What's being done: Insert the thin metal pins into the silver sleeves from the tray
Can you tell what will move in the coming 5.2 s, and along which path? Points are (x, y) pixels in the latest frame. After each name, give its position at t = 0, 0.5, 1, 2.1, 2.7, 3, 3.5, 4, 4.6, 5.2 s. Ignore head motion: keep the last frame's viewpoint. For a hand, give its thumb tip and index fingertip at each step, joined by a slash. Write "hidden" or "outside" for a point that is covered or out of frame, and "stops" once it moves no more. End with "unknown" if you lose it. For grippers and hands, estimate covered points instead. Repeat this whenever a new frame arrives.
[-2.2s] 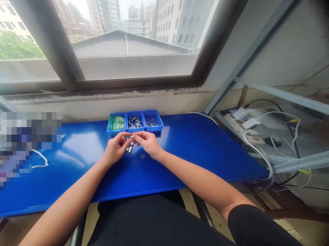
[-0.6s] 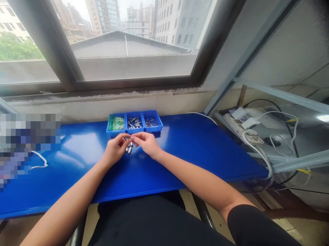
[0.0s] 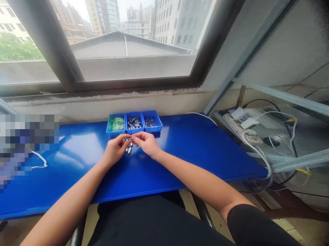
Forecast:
right hand: (131, 138)/(132, 138) (131, 138)/(132, 138) (131, 138)/(132, 138) (131, 138)/(132, 138) (135, 134)/(135, 135) (137, 132)/(138, 124) (136, 142)/(132, 139) (134, 147)/(129, 142) (132, 149)/(129, 147) (131, 142)/(131, 139)

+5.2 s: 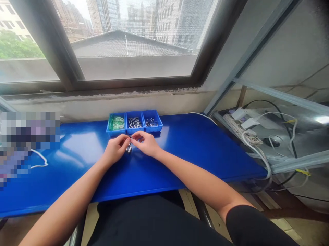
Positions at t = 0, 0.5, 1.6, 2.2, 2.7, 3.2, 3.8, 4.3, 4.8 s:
right hand: (131, 142)/(131, 139) (134, 135)/(133, 135) (131, 138)/(132, 137) (131, 138)/(132, 138) (131, 139)/(131, 138) (130, 139)/(131, 138) (131, 139)/(131, 138) (131, 138)/(132, 137) (130, 141)/(130, 138)

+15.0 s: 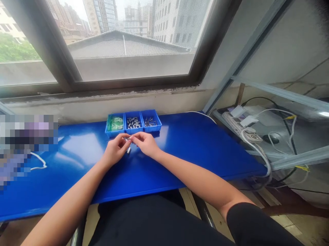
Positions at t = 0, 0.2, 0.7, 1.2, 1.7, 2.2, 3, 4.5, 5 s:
left hand: (130, 143)/(130, 139) (130, 142)/(130, 141) (127, 140)/(127, 146) (127, 140)/(128, 144) (127, 140)/(128, 144) (127, 140)/(128, 145) (128, 140)/(128, 145) (127, 140)/(127, 142) (129, 142)/(128, 142)
right hand: (131, 139)/(131, 139) (130, 138)/(131, 140) (130, 139)/(130, 138) (131, 137)/(129, 130) (135, 143)/(130, 139) (136, 144)/(131, 142) (137, 144)/(132, 141) (135, 134)/(135, 133) (135, 136)/(135, 134)

